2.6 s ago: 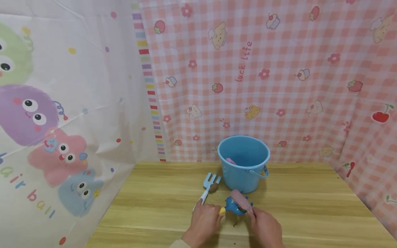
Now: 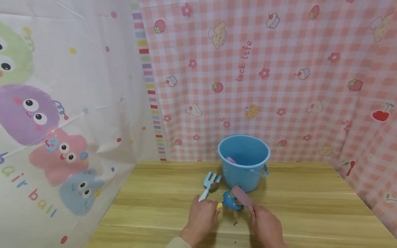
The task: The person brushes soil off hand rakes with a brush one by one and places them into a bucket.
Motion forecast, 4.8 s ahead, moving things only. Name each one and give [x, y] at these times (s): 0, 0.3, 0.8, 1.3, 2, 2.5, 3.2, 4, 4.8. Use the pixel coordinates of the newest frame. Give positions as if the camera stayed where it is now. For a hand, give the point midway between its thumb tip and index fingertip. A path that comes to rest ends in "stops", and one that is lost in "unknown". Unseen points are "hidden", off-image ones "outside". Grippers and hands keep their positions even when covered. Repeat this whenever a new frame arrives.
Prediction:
blue hand rake with yellow handle: [226, 202] [221, 199] [219, 193] [217, 192] [218, 192] [218, 190] [220, 193] [218, 195] [217, 196]
pink brush: [245, 200] [247, 203] [248, 198] [251, 203] [247, 203] [247, 207] [248, 196] stops
left hand: [215, 206] [211, 204] [208, 200] [207, 197] [207, 196] [207, 195] [207, 200] stops
right hand: [247, 204] [250, 208] [251, 204] [253, 207] [250, 209] [249, 212] [250, 202] stops

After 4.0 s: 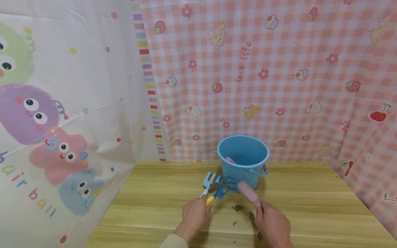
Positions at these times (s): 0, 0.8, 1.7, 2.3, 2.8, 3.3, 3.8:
blue hand rake with yellow handle: [218, 194] [216, 196] [216, 198] [217, 199] [217, 206] [219, 199] [220, 199]
pink brush: [251, 194] [250, 194] [249, 196] [248, 195] [246, 196] [244, 196] [238, 200]
left hand: [207, 201] [206, 200] [206, 203] [208, 201] [207, 210] [210, 204] [211, 204]
right hand: [253, 200] [252, 200] [252, 201] [251, 201] [249, 202] [247, 201] [241, 204]

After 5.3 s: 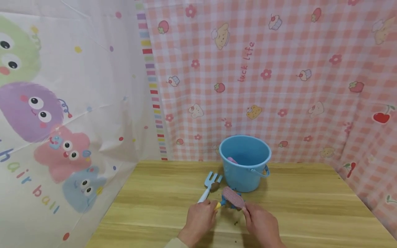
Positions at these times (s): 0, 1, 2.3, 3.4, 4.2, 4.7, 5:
pink brush: [237, 200] [239, 201] [240, 201] [245, 200] [245, 202] [241, 202] [247, 201]

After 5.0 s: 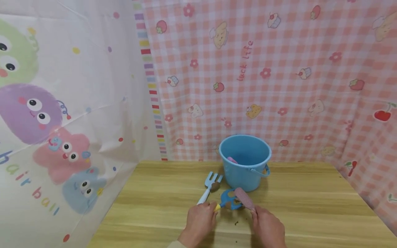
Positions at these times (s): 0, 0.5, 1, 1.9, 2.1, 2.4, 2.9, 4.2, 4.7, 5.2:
pink brush: [247, 201] [243, 201] [237, 203] [235, 204] [236, 203] [237, 203] [238, 203] [243, 200] [241, 201] [236, 203]
right hand: [249, 207] [246, 207] [241, 209] [240, 207] [241, 208] [242, 209] [242, 209] [245, 206] [245, 205] [241, 206]

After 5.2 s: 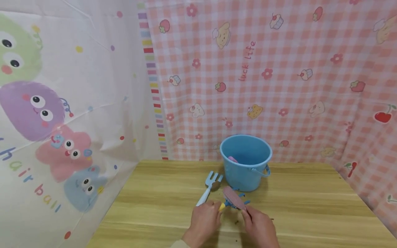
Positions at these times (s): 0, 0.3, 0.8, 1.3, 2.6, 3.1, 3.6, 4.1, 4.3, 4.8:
blue hand rake with yellow handle: [227, 203] [227, 201] [227, 202] [228, 203] [224, 198] [223, 194] [214, 186] [206, 156] [214, 150] [231, 144]
pink brush: [237, 202] [246, 200] [250, 198] [252, 200] [244, 199] [259, 199] [265, 204] [266, 205] [266, 205] [263, 206]
left hand: [217, 207] [217, 206] [217, 206] [217, 207] [214, 204] [216, 198] [206, 188] [200, 163] [208, 155] [223, 148]
right hand: [242, 205] [248, 205] [250, 204] [253, 206] [247, 206] [260, 207] [266, 210] [268, 211] [267, 210] [265, 210]

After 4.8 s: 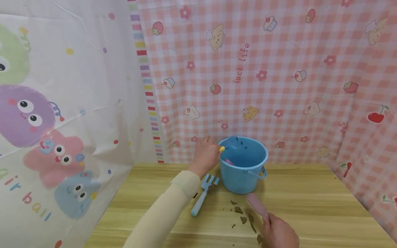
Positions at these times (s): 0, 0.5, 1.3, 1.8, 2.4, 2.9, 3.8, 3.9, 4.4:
blue hand rake with yellow handle: [227, 146] [237, 151] [243, 158] [245, 162] [245, 165] hidden hidden hidden [236, 165]
left hand: [219, 150] [226, 153] [233, 155] [236, 155] [237, 158] [238, 161] [233, 158] [233, 157] [234, 147]

